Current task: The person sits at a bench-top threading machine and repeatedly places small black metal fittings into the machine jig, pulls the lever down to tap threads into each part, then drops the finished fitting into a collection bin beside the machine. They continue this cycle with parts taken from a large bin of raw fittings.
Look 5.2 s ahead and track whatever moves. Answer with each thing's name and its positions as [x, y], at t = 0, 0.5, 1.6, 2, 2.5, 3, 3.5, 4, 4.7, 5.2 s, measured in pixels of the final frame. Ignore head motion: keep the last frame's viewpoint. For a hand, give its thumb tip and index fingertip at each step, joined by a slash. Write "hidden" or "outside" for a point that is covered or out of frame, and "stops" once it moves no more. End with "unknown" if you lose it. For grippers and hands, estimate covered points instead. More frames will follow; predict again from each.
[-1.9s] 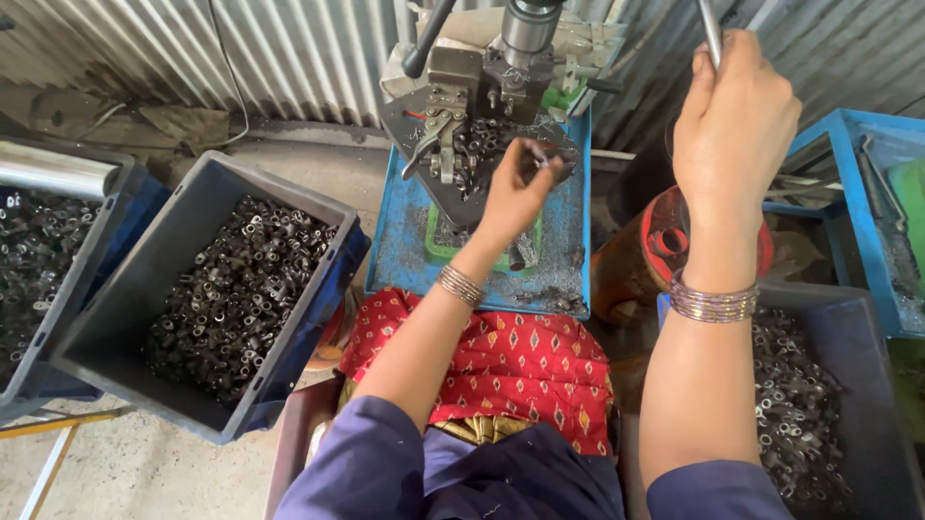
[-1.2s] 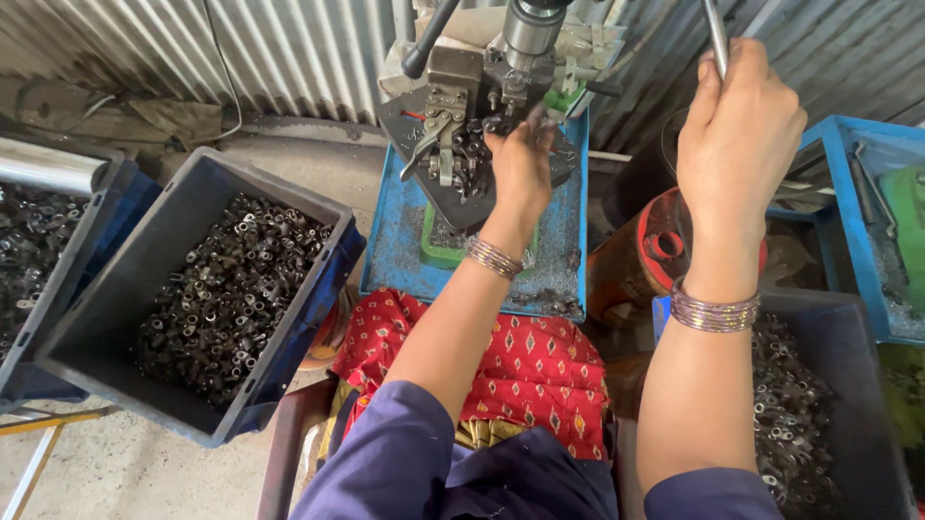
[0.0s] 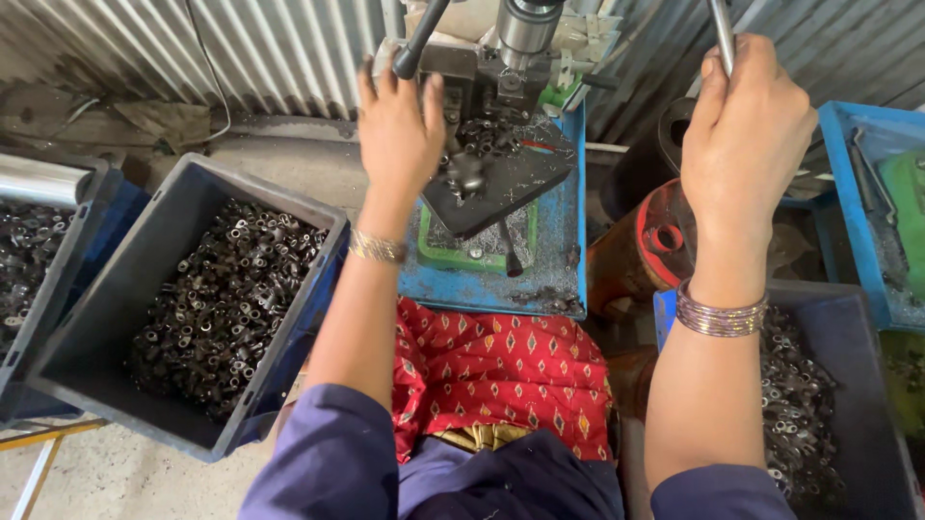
steel feed lever: [724, 36] [720, 21] [687, 10] [686, 13] [684, 16] [682, 15] [681, 11] outside [697, 2] [696, 8]
metal toggle clamp: [454, 159] [476, 134] [477, 135] [478, 135] [477, 136] [477, 136] [477, 137] [476, 138] [432, 133] [432, 133]
small black metal fitting: [504, 117] [504, 117] [504, 117] [504, 117] [504, 117] [504, 117] [504, 117] [504, 117] [508, 121] [549, 204]
left hand: [436, 76]/[414, 60] [462, 62]/[435, 42] [458, 58]/[439, 55] [456, 57]/[436, 56] [454, 56]/[436, 57] [453, 55]/[439, 53] [454, 56]/[436, 60] [451, 59]/[434, 67] [484, 116]/[502, 105] [558, 208]/[560, 201]
right hand: [720, 63]/[727, 65] [698, 47]/[715, 98] [683, 26]/[694, 46] [682, 25]/[696, 39] [679, 28]/[695, 38] [676, 33]/[696, 30] [672, 33]/[693, 27] [661, 19]/[681, 4] [686, 31]/[705, 49] [684, 30]/[704, 46]

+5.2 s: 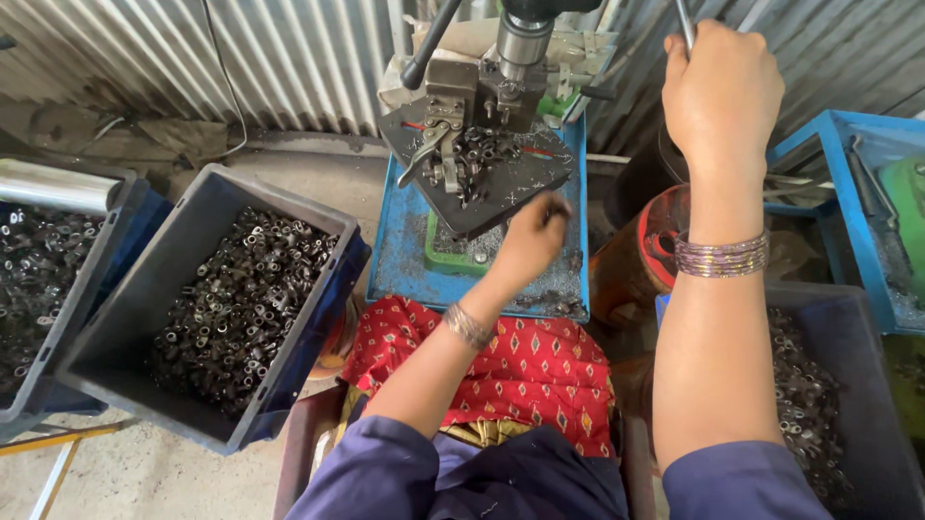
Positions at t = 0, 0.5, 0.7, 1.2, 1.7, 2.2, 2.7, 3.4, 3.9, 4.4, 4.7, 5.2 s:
steel feed lever: [687, 23] [687, 24] [688, 26] [683, 27] [684, 30] [687, 24] [670, 26] [668, 25] [666, 27] [668, 29] [667, 34] [652, 28]
metal toggle clamp: [439, 142] [439, 142] [439, 142] [439, 142] [439, 142] [467, 149] stops
small black metal fitting: hidden [468, 198] [472, 204] [493, 148] [495, 136] [505, 125] stops
left hand: [561, 215]/[563, 208] [496, 206]/[471, 196] [495, 219]/[472, 205] [503, 145]/[498, 136] [513, 126]/[494, 117] [427, 78]/[401, 61] [453, 67]/[438, 77] [455, 65]/[437, 79] [452, 65]/[437, 76] [453, 65]/[434, 85] [450, 64]/[435, 84] [439, 68]/[431, 67]
right hand: [676, 43]/[696, 57] [678, 39]/[697, 56] [679, 41]/[698, 57] [672, 43]/[693, 60] [672, 42]/[692, 63] [676, 45]/[698, 64] [665, 43]/[680, 62] [664, 48]/[681, 50] [660, 51]/[681, 47] [661, 50]/[684, 43] [662, 51]/[687, 38] [646, 50]/[670, 40]

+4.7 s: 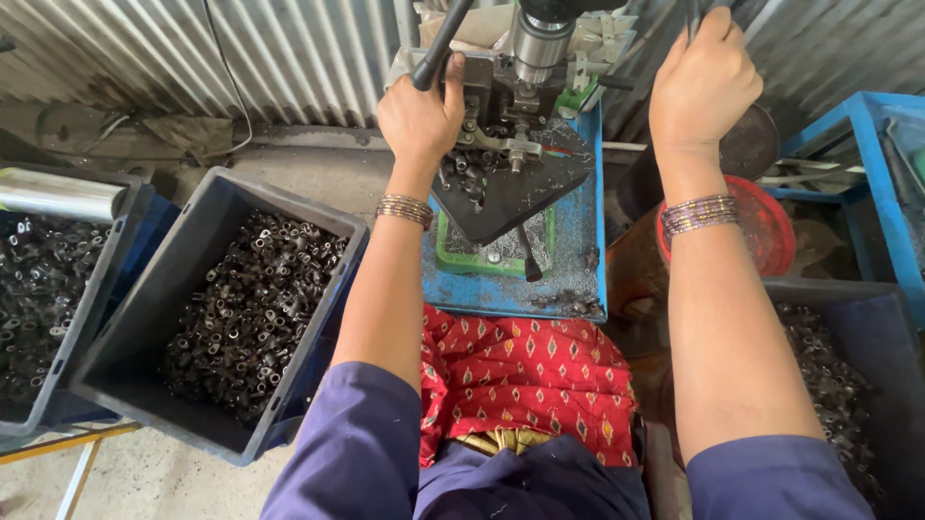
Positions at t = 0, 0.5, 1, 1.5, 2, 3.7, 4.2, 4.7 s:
steel feed lever: [692, 17] [675, 12] outside [689, 19] [687, 23] hidden hidden hidden
metal toggle clamp: [488, 142] [484, 142] [485, 142] [448, 143] [454, 152] stops
small black metal fitting: [520, 126] [520, 126] [520, 126] [520, 126] [513, 119] [562, 350] [544, 371] [565, 314]
left hand: [460, 56]/[444, 77] [449, 61]/[440, 59] [450, 61]/[434, 83] [405, 135]/[399, 103] [510, 112]/[497, 92] [581, 322]/[592, 332] [566, 329]/[564, 347] [565, 314]/[571, 302]
right hand: [686, 36]/[714, 21] [669, 36]/[696, 25] [664, 21]/[690, 1] [682, 38]/[698, 50] [682, 24]/[697, 24] unknown

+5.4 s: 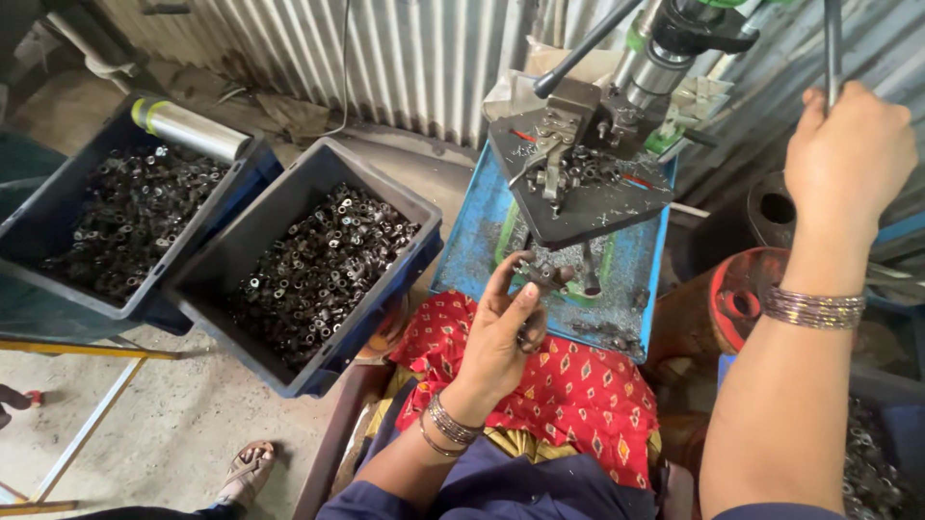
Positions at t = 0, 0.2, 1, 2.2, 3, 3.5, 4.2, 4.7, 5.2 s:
steel feed lever: [834, 61] [832, 62] [833, 63] [820, 74] [799, 89] [824, 89] [818, 89] stops
small black metal fitting: [539, 270] [537, 271] [492, 254] [534, 276] hidden hidden hidden hidden hidden
small black metal fitting: hidden hidden hidden hidden hidden hidden [542, 217] [568, 248] [573, 161]
left hand: [531, 288]/[529, 256] [525, 295]/[522, 262] [477, 267]/[479, 234] [521, 284]/[524, 260] [600, 293]/[611, 269] [551, 213]/[538, 198] [542, 225]/[537, 205] [568, 257]/[565, 230] [586, 169]/[581, 158]
right hand: [813, 94]/[827, 111] [818, 96]/[832, 111] [816, 98]/[828, 112] [807, 89]/[823, 104] [789, 84]/[801, 89] [810, 93]/[825, 100] [804, 97]/[819, 121] [806, 95]/[823, 111] [799, 91]/[823, 105]

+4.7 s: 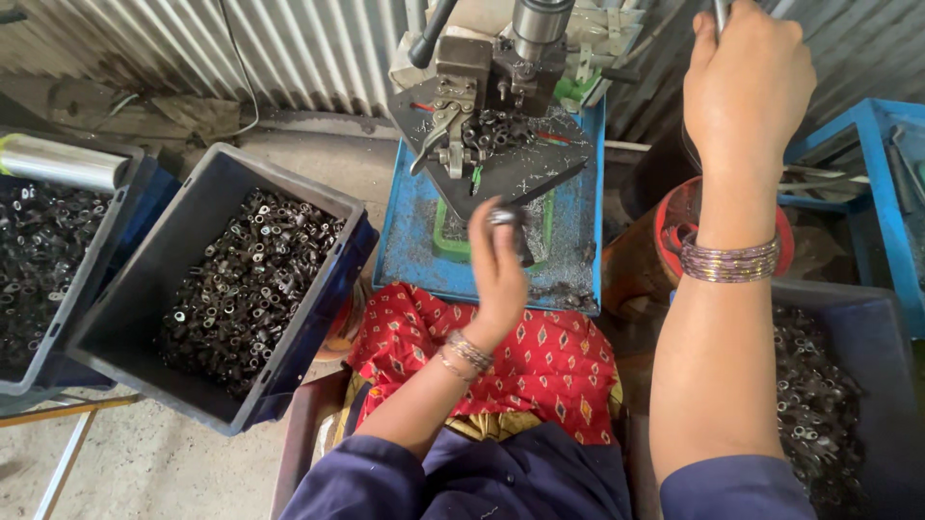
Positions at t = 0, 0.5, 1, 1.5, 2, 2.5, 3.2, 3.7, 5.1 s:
metal toggle clamp: [448, 127] [448, 127] [448, 127] [448, 127] [448, 127] [480, 135] [492, 127] stops
small black metal fitting: [503, 218] [498, 123] [505, 114] [516, 120] [534, 115] [525, 115] stops
left hand: [504, 228]/[497, 200] [512, 129]/[506, 117] [506, 117]/[523, 101] [513, 127]/[519, 112] [526, 99]/[548, 102] [449, 63]/[427, 55] [474, 55]/[448, 81] [473, 54]/[449, 77] [473, 52]/[445, 84]
right hand: [707, 19]/[726, 33] [700, 14]/[726, 26] [705, 14]/[731, 26] [718, 19]/[738, 22] [719, 19]/[738, 36] [718, 20]/[738, 41] [712, 30]/[723, 52] [708, 30]/[724, 43] [703, 33]/[725, 31]

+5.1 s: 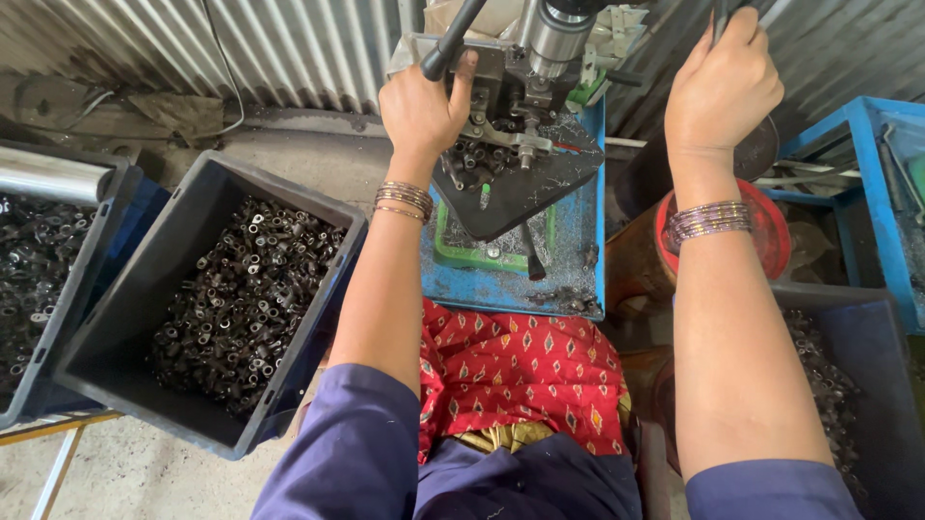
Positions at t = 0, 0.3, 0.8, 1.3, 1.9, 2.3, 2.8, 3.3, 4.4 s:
steel feed lever: [720, 19] [716, 19] [712, 17] [710, 3] [731, 1] [726, 7] [714, 9] [716, 6] [725, 8]
metal toggle clamp: [500, 137] [500, 137] [498, 137] [498, 135] [451, 133] stops
small black metal fitting: [532, 123] [532, 123] [532, 123] [532, 123] [523, 109] [552, 162] hidden hidden hidden
left hand: [474, 54]/[444, 86] [472, 55]/[443, 85] [469, 55]/[442, 87] [453, 67]/[434, 39] [505, 102]/[499, 86] [542, 157]/[559, 150] [530, 146]/[528, 133] [544, 130]/[523, 123] [548, 173]/[540, 139]
right hand: [710, 35]/[733, 33] [708, 35]/[732, 24] [700, 28]/[727, 15] [700, 27]/[733, 4] [725, 25]/[743, 40] [719, 26]/[734, 46] [706, 30]/[723, 47] [710, 29]/[726, 46] [719, 30]/[735, 48]

